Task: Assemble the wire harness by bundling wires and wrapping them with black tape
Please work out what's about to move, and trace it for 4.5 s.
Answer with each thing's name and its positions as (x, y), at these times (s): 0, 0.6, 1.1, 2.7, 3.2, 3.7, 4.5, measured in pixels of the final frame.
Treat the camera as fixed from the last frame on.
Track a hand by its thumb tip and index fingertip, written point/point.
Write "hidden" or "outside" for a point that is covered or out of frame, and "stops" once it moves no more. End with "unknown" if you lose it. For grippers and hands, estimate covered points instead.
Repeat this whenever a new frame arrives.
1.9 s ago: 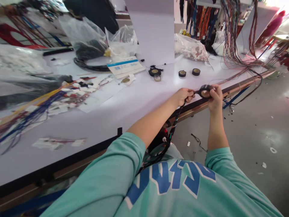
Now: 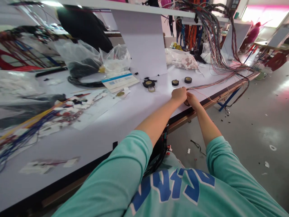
multicolored wire harness partly wrapped in black tape: (186, 90) (180, 92) (183, 90) (169, 97) (169, 106) (171, 99) (210, 82)
left hand: (185, 93)/(183, 92) (178, 97)/(178, 97) (183, 91)/(182, 89) (132, 112)/(131, 116) (127, 119)/(131, 125) (142, 113)/(140, 115) (217, 79)/(216, 81)
right hand: (184, 95)/(182, 97) (184, 106)/(182, 106) (183, 100)/(183, 98) unknown

